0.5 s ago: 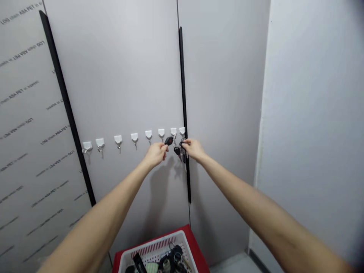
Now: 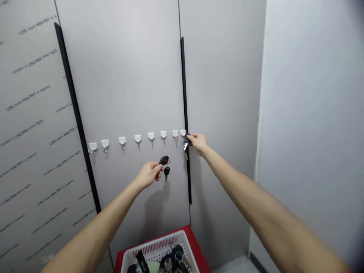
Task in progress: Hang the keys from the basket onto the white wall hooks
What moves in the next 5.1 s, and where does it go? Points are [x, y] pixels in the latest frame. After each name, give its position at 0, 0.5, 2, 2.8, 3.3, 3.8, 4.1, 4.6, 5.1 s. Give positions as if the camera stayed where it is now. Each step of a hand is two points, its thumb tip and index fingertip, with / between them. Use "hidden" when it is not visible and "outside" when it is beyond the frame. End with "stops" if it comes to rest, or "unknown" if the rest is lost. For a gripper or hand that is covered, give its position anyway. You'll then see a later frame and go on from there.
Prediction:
lanyard keychain with neon yellow tag: [148, 265] [148, 265] outside [135, 252] [132, 252] [138, 256] [130, 264] [106, 240] [79, 199]
black-headed keys on ring: [187, 149] [170, 239] hidden hidden hidden hidden hidden hidden hidden
left hand: [162, 166]/[163, 172] [163, 249]/[164, 257] [135, 268]/[137, 262] [141, 247]/[140, 241] [134, 248]/[132, 236] [144, 245]/[146, 239] [133, 235]/[136, 232] [109, 214]/[111, 213] [78, 176]/[82, 176]
right hand: [185, 137]/[184, 139] [173, 231]/[173, 236] outside [146, 268]/[146, 261] [155, 236]/[154, 236] [146, 230]/[144, 231] [136, 218]/[139, 208] [113, 190]/[119, 178] [81, 152]/[86, 145]

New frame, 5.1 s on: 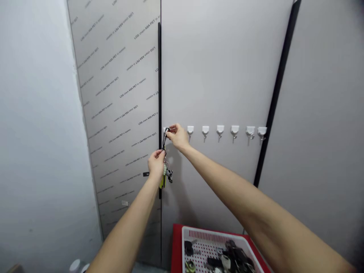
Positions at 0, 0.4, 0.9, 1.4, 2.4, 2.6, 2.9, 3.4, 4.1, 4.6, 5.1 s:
black key fob with leather strap: hidden hidden hidden [215, 260] [204, 219] [191, 193] [177, 170] [176, 167] stops
left hand: [165, 152]/[165, 152] [165, 156]/[166, 156] [169, 179]/[167, 173] [212, 263]/[213, 256] [207, 212]/[209, 212] [194, 187]/[194, 186] [179, 163]/[179, 164] [174, 168]/[175, 165] [216, 272]/[219, 266] [207, 270]/[214, 269] [209, 264]/[213, 261]
right hand: [166, 133]/[168, 128] [165, 139]/[163, 138] [189, 180]/[186, 177] [225, 269]/[219, 260] [206, 190]/[203, 193] [193, 166]/[190, 170] [177, 146]/[175, 150] [178, 150]/[178, 156] outside/[223, 272] [228, 255]/[226, 253] [225, 244]/[225, 244]

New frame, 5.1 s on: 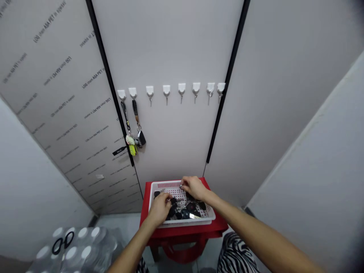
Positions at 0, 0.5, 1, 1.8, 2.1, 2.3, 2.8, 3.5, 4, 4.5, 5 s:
black-headed keys on silver clip: [185, 193] [173, 175] [155, 125] [152, 119] stops
left hand: [169, 202]/[173, 199] [171, 178]/[170, 173] [155, 130]/[154, 129] [154, 155]/[152, 149] [174, 197]/[176, 191] [179, 204]/[179, 197] [168, 197]/[171, 193] [176, 205]/[180, 199] [178, 211]/[184, 210] [175, 210]/[180, 210] [178, 204]/[180, 202]
right hand: [182, 186]/[182, 187] [168, 159]/[171, 159] [149, 107]/[152, 107] [171, 150]/[169, 149] [196, 193]/[192, 192] [197, 204]/[193, 198] [192, 191]/[193, 193] [192, 215]/[190, 209] [191, 211]/[190, 205] [192, 212]/[190, 206] [190, 192]/[187, 192]

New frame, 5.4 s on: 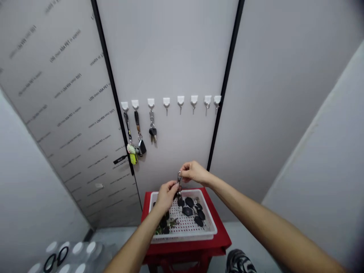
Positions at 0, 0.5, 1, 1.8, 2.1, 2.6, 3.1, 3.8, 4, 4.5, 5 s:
larger key bunch on silver clip: [179, 187] [168, 132] stops
splayed bunch of black-headed keys: hidden hidden hidden hidden hidden [171, 204] [171, 207] [180, 150] [181, 121] [181, 117] [181, 118]
left hand: [179, 185]/[182, 187] [166, 123]/[169, 128] [164, 131]/[165, 129] [160, 220]/[168, 218] [162, 213]/[168, 210] [167, 200]/[172, 196] [169, 202]/[172, 199] [178, 151]/[178, 148] [182, 125]/[183, 118] [181, 120]/[183, 112] [174, 201]/[178, 193]
right hand: [179, 175]/[181, 175] [167, 113]/[169, 113] [171, 120]/[172, 121] [186, 218]/[183, 211] [186, 207]/[183, 204] [188, 209]/[185, 211] [187, 203]/[185, 206] [182, 145]/[182, 149] [186, 114]/[184, 118] [186, 109]/[183, 112] [193, 201]/[188, 199]

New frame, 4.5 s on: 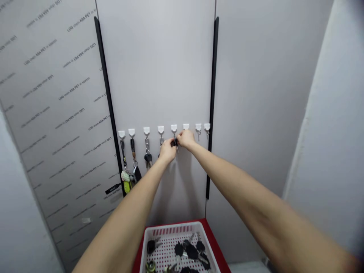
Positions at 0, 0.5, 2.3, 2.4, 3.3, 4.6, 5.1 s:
black-headed keys on ring: hidden hidden hidden outside outside [200, 139] [200, 143]
left hand: [174, 147]/[176, 139] [170, 241]/[174, 229] [186, 150]/[185, 143] [185, 157]/[183, 150] outside/[186, 272] [198, 145]/[201, 140] [188, 189]/[191, 183]
right hand: [178, 136]/[176, 139] [191, 239]/[186, 236] [190, 135]/[188, 138] [192, 138]/[190, 138] outside [202, 131]/[200, 132] [202, 169]/[197, 167]

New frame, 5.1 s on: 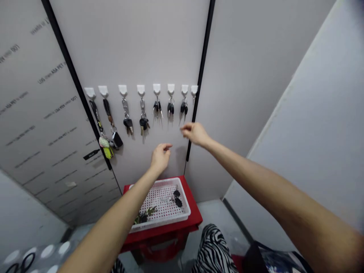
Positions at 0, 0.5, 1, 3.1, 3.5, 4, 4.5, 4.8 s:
lanyard keychain with neon yellow tag: [105, 144] [105, 144] [105, 144] [105, 144] [105, 144] [97, 135] [71, 123] [144, 178]
black key fob with leather strap: [116, 136] [116, 136] [116, 136] [116, 136] [116, 136] [108, 135] [94, 110] [147, 179]
black-headed keys on silver clip: [127, 121] [127, 121] [127, 121] [127, 121] [127, 121] [122, 120] [140, 116] [138, 122]
black-headed keys on ring: [177, 198] [176, 202] [187, 154] [194, 109] stops
left hand: [168, 151]/[171, 146] [163, 199]/[166, 195] [180, 157]/[183, 152] [148, 111]/[126, 84] [120, 119]/[107, 107] [101, 121]/[102, 123] [88, 83]/[92, 89] [142, 160]/[145, 162]
right hand: [183, 133]/[179, 132] [176, 197]/[175, 198] [185, 147]/[183, 150] [158, 114]/[165, 89] [141, 119]/[142, 109] [123, 114]/[124, 117] [136, 99]/[139, 95] [144, 114]/[143, 116]

